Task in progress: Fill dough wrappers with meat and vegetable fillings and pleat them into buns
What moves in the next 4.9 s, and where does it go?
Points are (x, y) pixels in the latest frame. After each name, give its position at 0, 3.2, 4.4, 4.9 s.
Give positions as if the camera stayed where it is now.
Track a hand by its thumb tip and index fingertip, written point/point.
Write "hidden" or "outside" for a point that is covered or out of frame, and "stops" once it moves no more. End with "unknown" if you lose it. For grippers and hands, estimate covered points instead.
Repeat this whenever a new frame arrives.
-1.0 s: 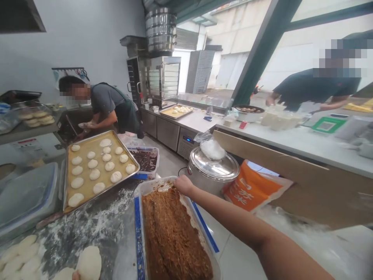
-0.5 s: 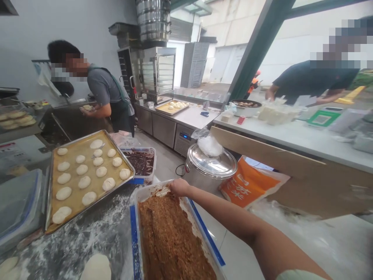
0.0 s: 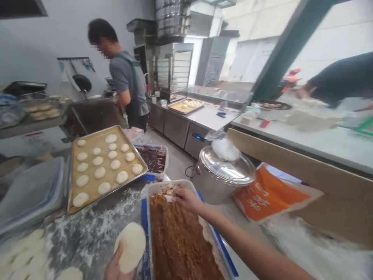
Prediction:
round dough wrapper / bun: (131, 247) (140, 238) (140, 277) outside
flat metal filling spatula: (170, 198) hidden outside (209, 270)
left hand: (128, 238)/(133, 232) (135, 230)/(140, 225) (130, 258)/(142, 249) (117, 269)/(127, 261)
right hand: (175, 199)/(174, 201) (171, 189)/(172, 190) outside (232, 274)/(229, 275)

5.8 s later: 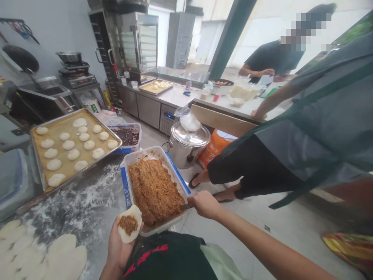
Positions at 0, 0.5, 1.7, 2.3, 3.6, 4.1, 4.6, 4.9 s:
round dough wrapper / bun: (129, 224) (129, 224) (134, 203) (134, 208) (133, 198) (139, 199) (145, 200) (149, 213)
flat metal filling spatula: (186, 207) (184, 205) (147, 198) (171, 197) (142, 197) hidden hidden hidden
left hand: (123, 218)/(130, 212) (122, 217)/(129, 213) (121, 195)/(132, 189) (125, 201)/(132, 195) (123, 188)/(133, 183) unknown
right hand: (196, 204)/(194, 206) (188, 201)/(187, 203) (167, 201)/(153, 199) (185, 199)/(177, 198) (163, 199)/(150, 197) unknown

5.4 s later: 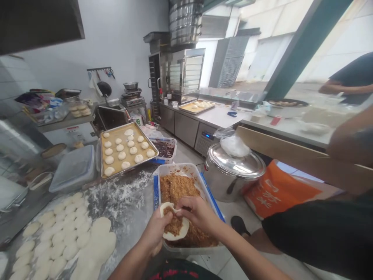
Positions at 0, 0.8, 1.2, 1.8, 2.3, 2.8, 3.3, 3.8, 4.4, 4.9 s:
round dough wrapper / bun: (174, 222) (173, 212) (172, 211) (168, 202) (169, 205) (168, 206) (165, 199) stops
left hand: (174, 212)/(175, 205) (174, 205)/(176, 196) (174, 208)/(176, 199) (170, 198)/(173, 191) (173, 204)/(173, 194) (170, 212)/(175, 203) (167, 190)/(170, 190) (172, 198)/(173, 193) (169, 201)/(171, 192) (169, 195)/(170, 190)
right hand: (179, 211)/(179, 214) (175, 198)/(176, 199) (176, 201)/(173, 199) (174, 194)/(175, 196) (177, 199)/(175, 200) (173, 200)/(168, 196) (172, 199)/(167, 197) (173, 201)/(168, 193) (171, 201)/(168, 194) (172, 199)/(170, 196)

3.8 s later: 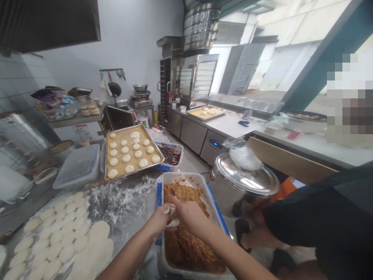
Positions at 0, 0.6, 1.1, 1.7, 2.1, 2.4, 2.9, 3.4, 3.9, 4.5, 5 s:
round dough wrapper / bun: (171, 216) (171, 216) (171, 216) (167, 217) (169, 220) (168, 220) (166, 220) (166, 220) (166, 220) stops
left hand: (177, 215)/(178, 209) (174, 217)/(176, 207) (173, 211)/(174, 205) (160, 197)/(171, 207) (161, 197)/(174, 211) (159, 197)/(174, 210) (157, 197)/(174, 206) (156, 199)/(172, 210) (156, 202)/(170, 211) (152, 202)/(168, 211) (150, 201)/(167, 208)
right hand: (177, 218)/(172, 207) (176, 217)/(172, 209) (176, 215)/(174, 211) (172, 210)/(173, 210) (175, 219)/(173, 216) (174, 217)/(174, 217) (174, 215)/(172, 215) (175, 215)/(174, 214) (174, 218)/(171, 213) (174, 218)/(173, 218) (172, 211)/(170, 212)

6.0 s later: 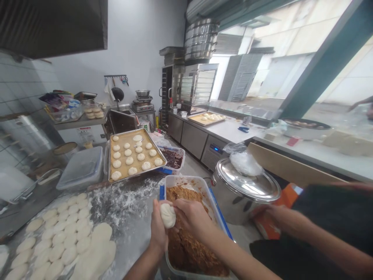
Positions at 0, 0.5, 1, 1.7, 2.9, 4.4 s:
round dough wrapper / bun: (168, 215) (170, 215) (172, 220) (173, 225) stops
left hand: (156, 199)/(170, 205) (160, 198)/(177, 207) (163, 199)/(178, 211) (164, 200)/(183, 214) (168, 202)/(180, 221) (164, 202)/(178, 220)
right hand: (177, 209)/(176, 216) (180, 210)/(178, 215) (181, 211)/(180, 216) (183, 220)/(179, 224) (181, 218)/(179, 223) (183, 223)/(181, 223)

